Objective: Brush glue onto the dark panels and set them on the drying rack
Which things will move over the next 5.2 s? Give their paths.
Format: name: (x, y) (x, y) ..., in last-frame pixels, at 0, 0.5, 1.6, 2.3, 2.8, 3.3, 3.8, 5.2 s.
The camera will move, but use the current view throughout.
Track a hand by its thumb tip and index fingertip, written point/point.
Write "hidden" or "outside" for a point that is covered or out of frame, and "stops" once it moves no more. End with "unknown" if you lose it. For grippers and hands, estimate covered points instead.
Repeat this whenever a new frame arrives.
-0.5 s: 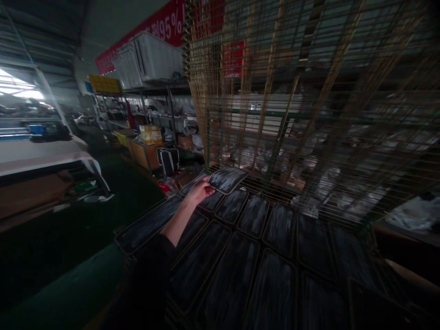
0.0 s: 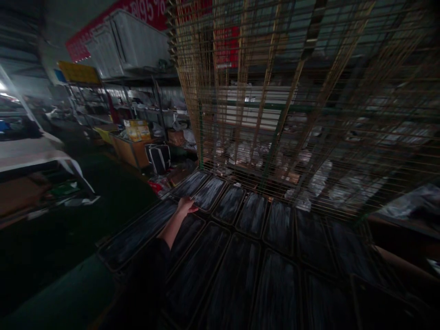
left hand: (198, 196)/(197, 197) (233, 233)/(229, 233) outside outside outside outside outside outside

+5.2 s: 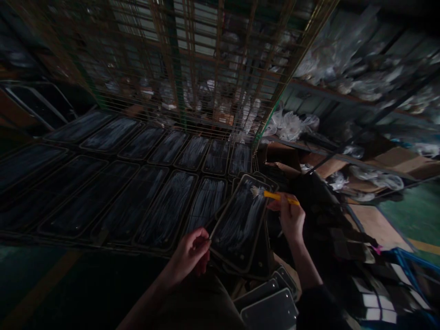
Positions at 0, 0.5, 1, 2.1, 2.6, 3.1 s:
yellow-handled glue brush: (274, 196) (263, 219) (266, 244) (257, 212) (270, 188) (296, 211)
right hand: (283, 197)/(278, 196) (271, 224)/(264, 218) (274, 255)/(267, 243) (269, 209)/(263, 210) (276, 190)/(272, 187) (299, 219)/(297, 211)

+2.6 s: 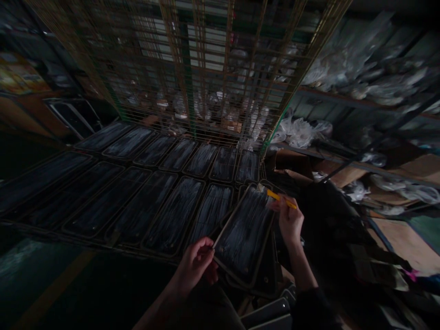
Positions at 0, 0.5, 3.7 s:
yellow-handled glue brush: (276, 197) (305, 223) (297, 248)
dark rounded rectangular panel: (245, 232) (247, 231) (86, 186)
right hand: (282, 199)/(279, 196) (308, 232)/(305, 223) (277, 256)/(274, 243)

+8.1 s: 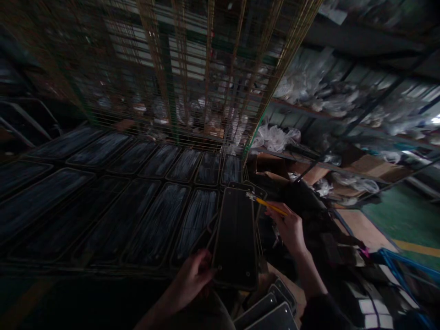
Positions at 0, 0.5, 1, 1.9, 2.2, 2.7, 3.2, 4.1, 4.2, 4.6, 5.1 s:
yellow-handled glue brush: (267, 204) (258, 202) (256, 202) (255, 234) (250, 194) (249, 238) (238, 192) (265, 247) (269, 242) (265, 208) (265, 236)
right hand: (271, 209)/(267, 204) (262, 207)/(258, 202) (260, 207)/(256, 203) (261, 232)/(255, 230) (254, 196)/(251, 193) (255, 238)/(249, 236) (241, 195)/(238, 193) (276, 250)/(270, 246) (278, 247)/(272, 242) (269, 210)/(266, 207) (272, 240)/(266, 234)

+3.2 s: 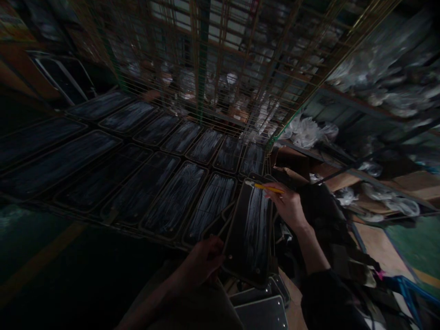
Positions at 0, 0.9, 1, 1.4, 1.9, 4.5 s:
yellow-handled glue brush: (265, 188) (286, 254) (292, 250) (293, 212) (288, 242) hidden
dark rounded rectangular panel: (250, 229) (249, 227) (249, 227) (249, 230) (251, 231) (158, 121)
left hand: (227, 256)/(225, 255) (229, 256)/(226, 253) (228, 256)/(226, 253) (230, 256)/(227, 252) (234, 260)/(230, 249) (133, 118)/(134, 121)
right hand: (268, 191)/(264, 188) (300, 261)/(292, 254) (303, 259)/(295, 251) (298, 216)/(293, 211) (297, 249)/(290, 241) unknown

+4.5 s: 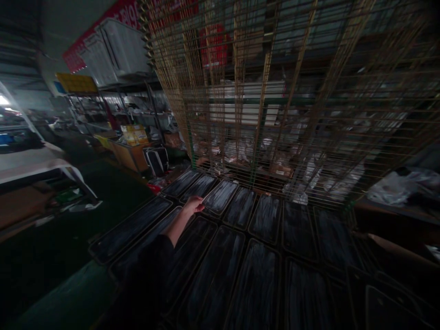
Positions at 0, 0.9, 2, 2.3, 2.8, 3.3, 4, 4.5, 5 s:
left hand: (206, 198)/(205, 199) (226, 227)/(224, 228) outside outside outside outside outside outside outside

